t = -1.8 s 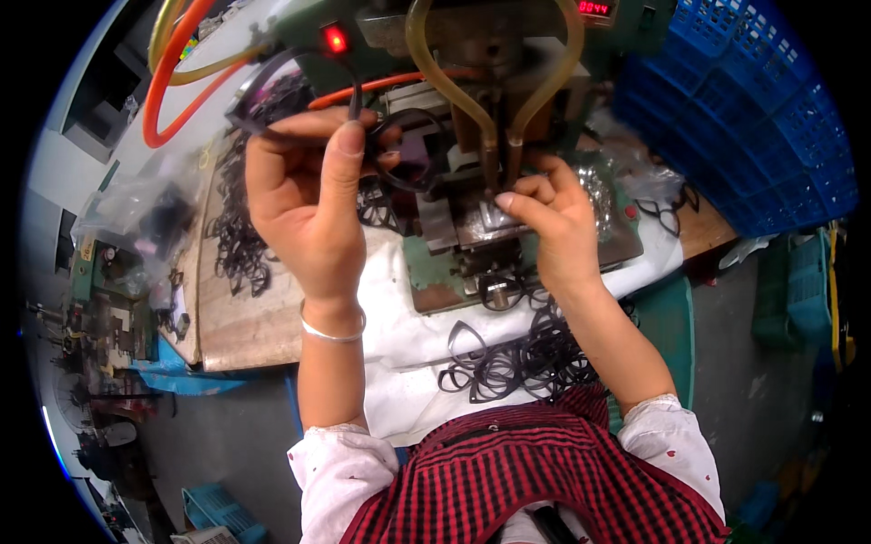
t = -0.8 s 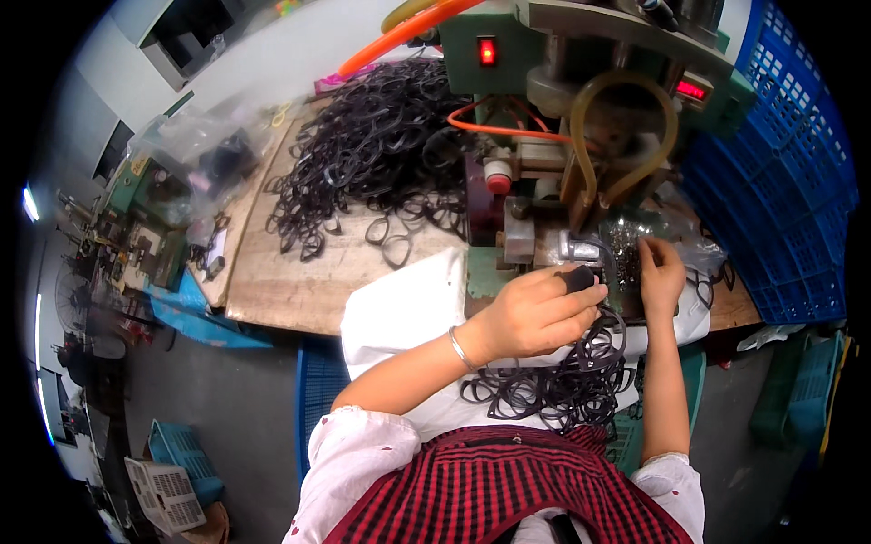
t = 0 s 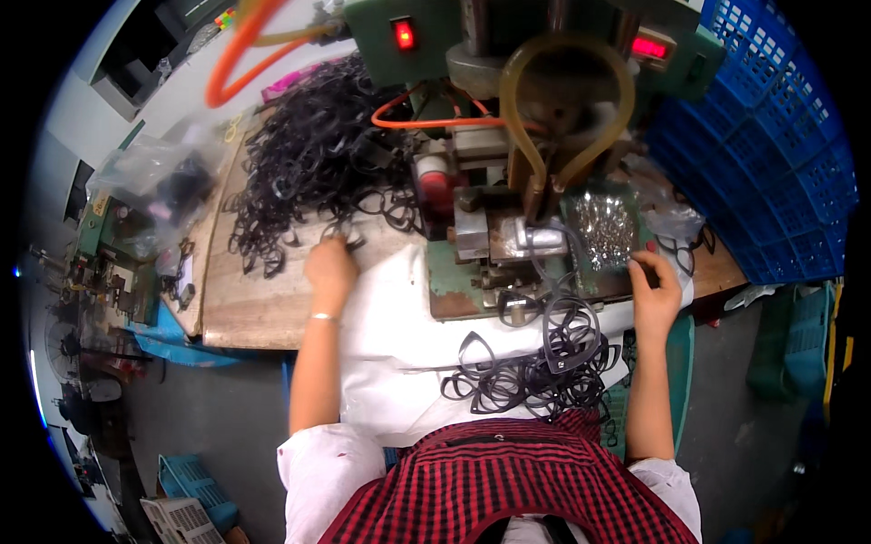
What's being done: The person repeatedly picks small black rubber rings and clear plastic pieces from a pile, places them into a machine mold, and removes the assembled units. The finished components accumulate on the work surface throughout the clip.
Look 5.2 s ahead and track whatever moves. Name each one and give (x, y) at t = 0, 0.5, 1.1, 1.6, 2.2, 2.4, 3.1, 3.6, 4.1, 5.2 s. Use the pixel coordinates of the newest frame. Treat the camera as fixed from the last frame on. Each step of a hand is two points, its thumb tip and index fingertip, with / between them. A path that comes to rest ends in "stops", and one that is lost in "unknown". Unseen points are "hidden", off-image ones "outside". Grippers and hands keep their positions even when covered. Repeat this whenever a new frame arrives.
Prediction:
black eyeglass frame: (346, 238) (355, 226) (569, 315) (571, 306) (558, 300) (558, 300) (558, 300) hidden hidden hidden
black eyeglass frame: hidden hidden (331, 243) (331, 243) (331, 243) (338, 245) (336, 239) (574, 311) (568, 309) (567, 317)
left hand: (342, 254)/(344, 245) (355, 235)/(351, 229) (533, 309)/(548, 306) (545, 307)/(557, 302) (396, 202)/(378, 182) (337, 238)/(343, 223) (338, 237)/(338, 226) (533, 323)/(536, 326) (542, 318)/(549, 309) (297, 261)/(299, 229)
right hand: (632, 262)/(636, 256) (548, 215)/(559, 178) (607, 246)/(614, 231) (604, 232)/(612, 227) (615, 221)/(614, 214) (641, 265)/(641, 256) (545, 217)/(556, 178) (604, 239)/(612, 224) (618, 222)/(617, 216) (553, 229)/(555, 214)

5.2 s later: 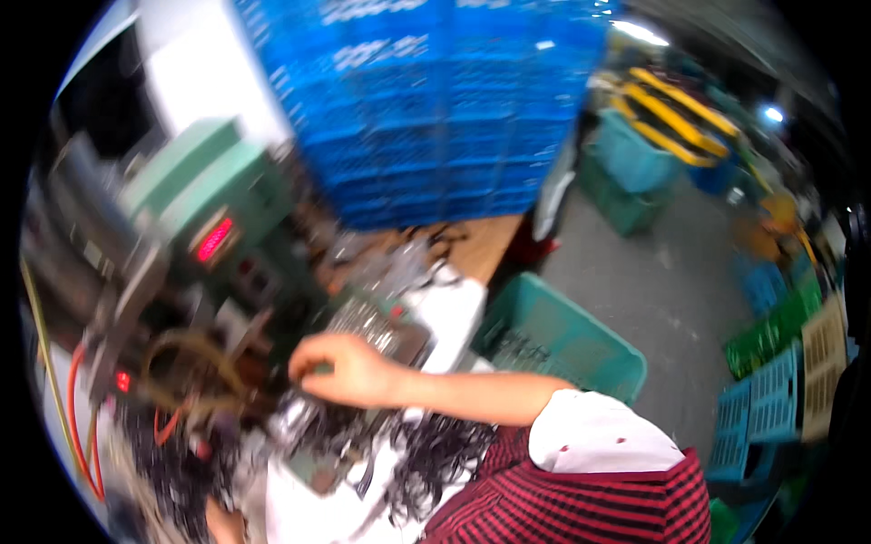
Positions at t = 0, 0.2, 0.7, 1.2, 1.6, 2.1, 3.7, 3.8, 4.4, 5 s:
black eyeglass frame: hidden (243, 495) (183, 461) (207, 453) (375, 425) (363, 441) (367, 435) (367, 435) hidden hidden
black eyeglass frame: hidden hidden hidden hidden hidden hidden hidden hidden (174, 416) (369, 426)
left hand: (226, 506)/(207, 483) (236, 490)/(233, 476) (208, 471)/(192, 466) (241, 446)/(220, 447) (355, 433)/(356, 427) (340, 444)/(338, 441) (377, 512)/(366, 497) (388, 521)/(378, 507) (183, 428)/(178, 429) (346, 442)/(345, 441)
right hand: (316, 377)/(310, 365) (306, 374)/(295, 344) (298, 383)/(292, 347) (319, 413)/(292, 353) (416, 331)/(420, 322) (360, 336)/(361, 327) (376, 345)/(374, 339) (371, 358)/(371, 352) (297, 395)/(296, 363) (363, 306)/(357, 291)

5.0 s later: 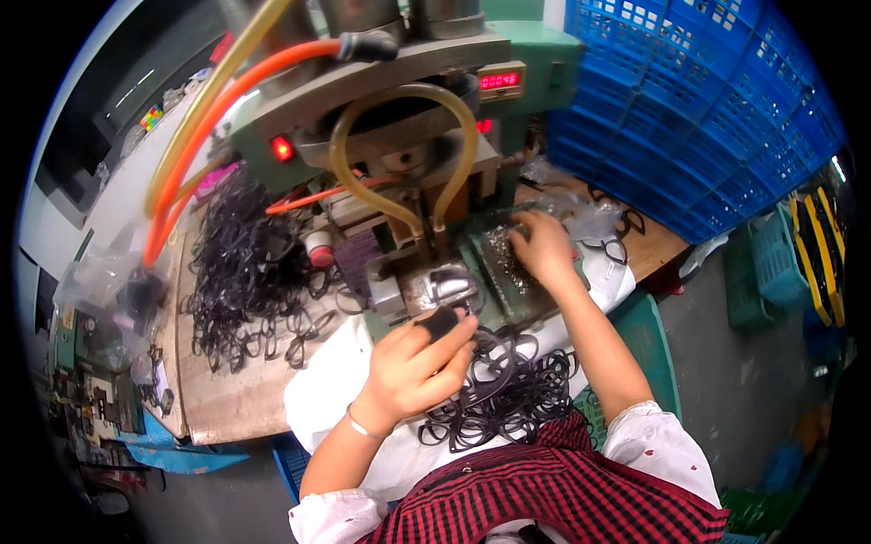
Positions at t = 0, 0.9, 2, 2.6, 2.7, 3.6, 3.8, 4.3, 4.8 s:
black eyeglass frame: hidden hidden (287, 301) (485, 341) (487, 340) (478, 334) (478, 334) (478, 334) hidden
black eyeglass frame: hidden hidden hidden (308, 335) (308, 335) (308, 335) (316, 327) (311, 318) (379, 399)
left hand: (458, 350)/(465, 349) (326, 394)/(318, 383) (275, 313)/(271, 306) (464, 345)/(467, 347) (468, 342)/(474, 344) (282, 325)/(280, 318) (302, 325)/(292, 325) (296, 332)/(290, 326) (385, 394)/(378, 390)
right hand: (515, 234)/(516, 218) (554, 240)/(548, 234) (446, 271)/(450, 235) (526, 263)/(530, 252) (528, 252)/(533, 244) (520, 241)/(519, 232) (530, 254)/(530, 246) (456, 267)/(460, 234) (475, 294)/(464, 246)

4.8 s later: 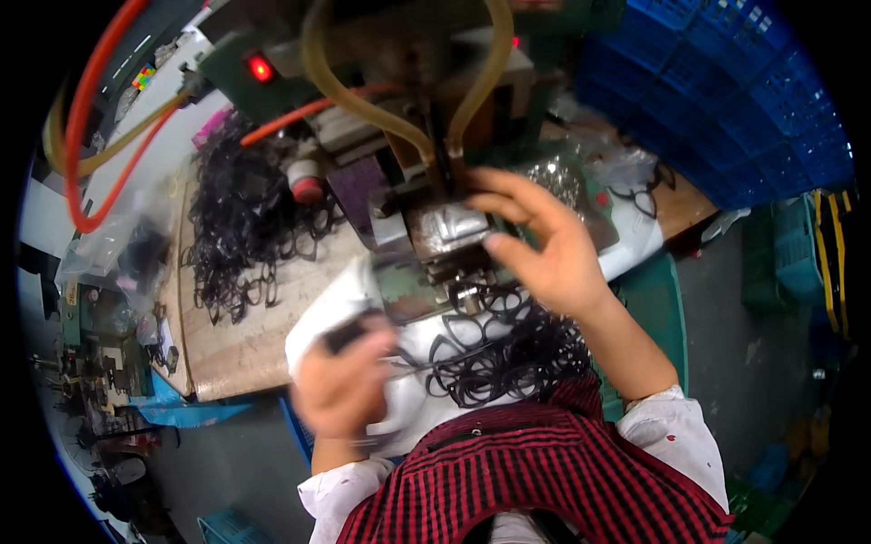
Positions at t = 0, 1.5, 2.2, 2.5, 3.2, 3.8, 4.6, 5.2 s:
black eyeglass frame: (381, 356) (475, 303) (465, 294) (311, 352) (494, 346) (486, 290) (497, 287) (497, 287)
black eyeglass frame: hidden hidden hidden hidden hidden hidden (288, 247) (302, 261)
left hand: (388, 351)/(378, 347) (487, 298)/(486, 280) (471, 374)/(486, 362) (314, 379)/(354, 338) (476, 323)/(514, 355) (474, 251)/(511, 280) (335, 316)/(339, 304) (302, 281)/(306, 260)
right hand: (500, 236)/(490, 177) (541, 210)/(542, 201) (455, 208)/(461, 162) (462, 203)/(469, 160) (578, 240)/(587, 222) (560, 197)/(561, 193) (561, 202)/(561, 191) (582, 237)/(579, 227)

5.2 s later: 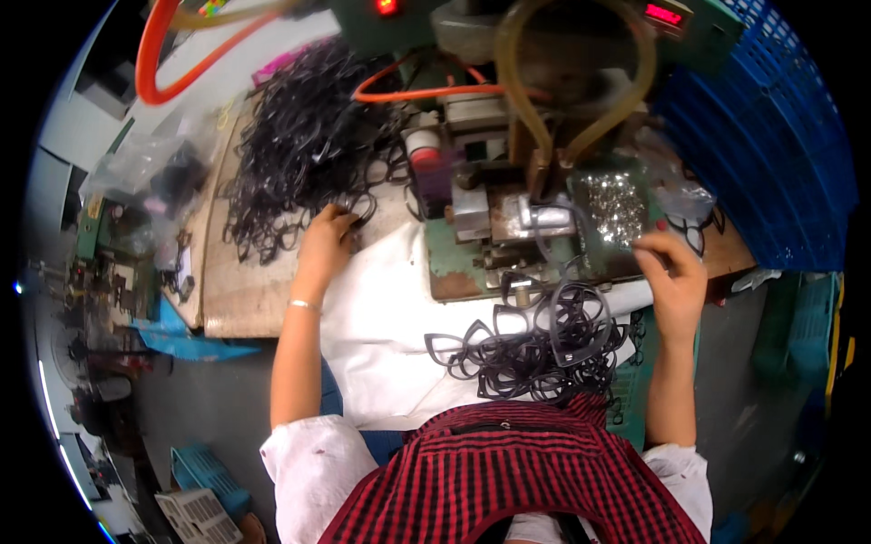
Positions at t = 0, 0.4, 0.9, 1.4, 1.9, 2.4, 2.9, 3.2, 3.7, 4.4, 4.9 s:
black eyeglass frame: (351, 215) (348, 208) (532, 323) (582, 284) (565, 280) (565, 280) (565, 280) hidden hidden hidden hidden
black eyeglass frame: hidden hidden hidden hidden hidden hidden (353, 200) (341, 219) (374, 128) (556, 286) (587, 269)
left hand: (346, 235)/(355, 215) (337, 223)/(345, 201) (506, 311)/(515, 306) (545, 286)/(566, 284) (422, 220)/(399, 194) (365, 206)/(353, 195) (359, 203)/(358, 184) (315, 202)/(312, 201) (374, 127)/(362, 113) (546, 283)/(560, 287) (543, 303)/(560, 286)
right hand: (641, 255)/(640, 244) (557, 185)/(569, 155) (612, 204)/(615, 183) (637, 190)/(637, 183) (651, 227)/(651, 217) (655, 255)/(658, 247) (555, 191)/(566, 151) (541, 197)/(558, 152) (546, 194)/(564, 169) (619, 216)/(625, 206) (639, 201)/(638, 194)

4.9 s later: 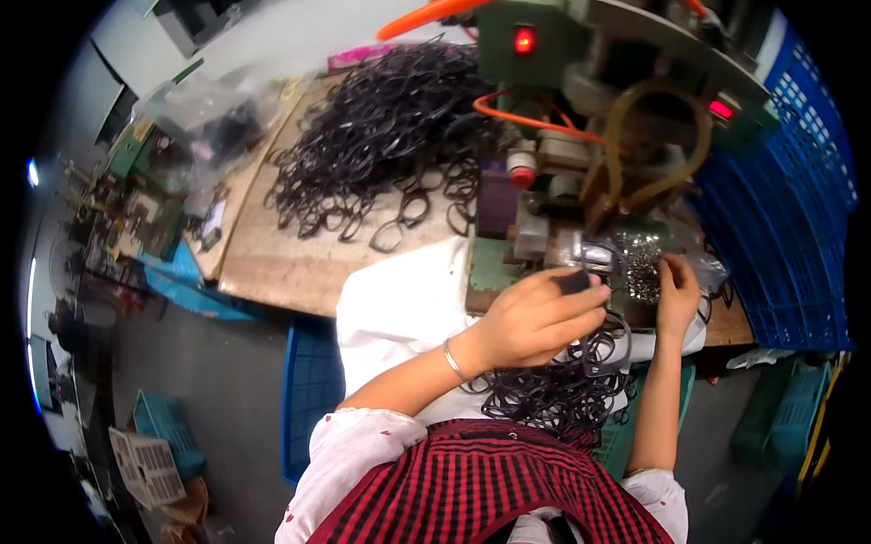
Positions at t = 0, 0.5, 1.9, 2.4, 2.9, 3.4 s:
black eyeglass frame: (400, 222) (400, 222) (580, 293) (604, 318) (598, 312) (598, 312)
left hand: (573, 329)/(592, 315) (495, 233)/(477, 213) (564, 304)/(575, 306) (587, 319)/(596, 313) (480, 241)/(470, 223) (397, 205)/(402, 197)
right hand: (663, 263)/(663, 257) (647, 261)/(650, 249) (644, 283)/(655, 269) (656, 255)/(657, 253) (647, 257)/(648, 249) (667, 312)/(669, 303)

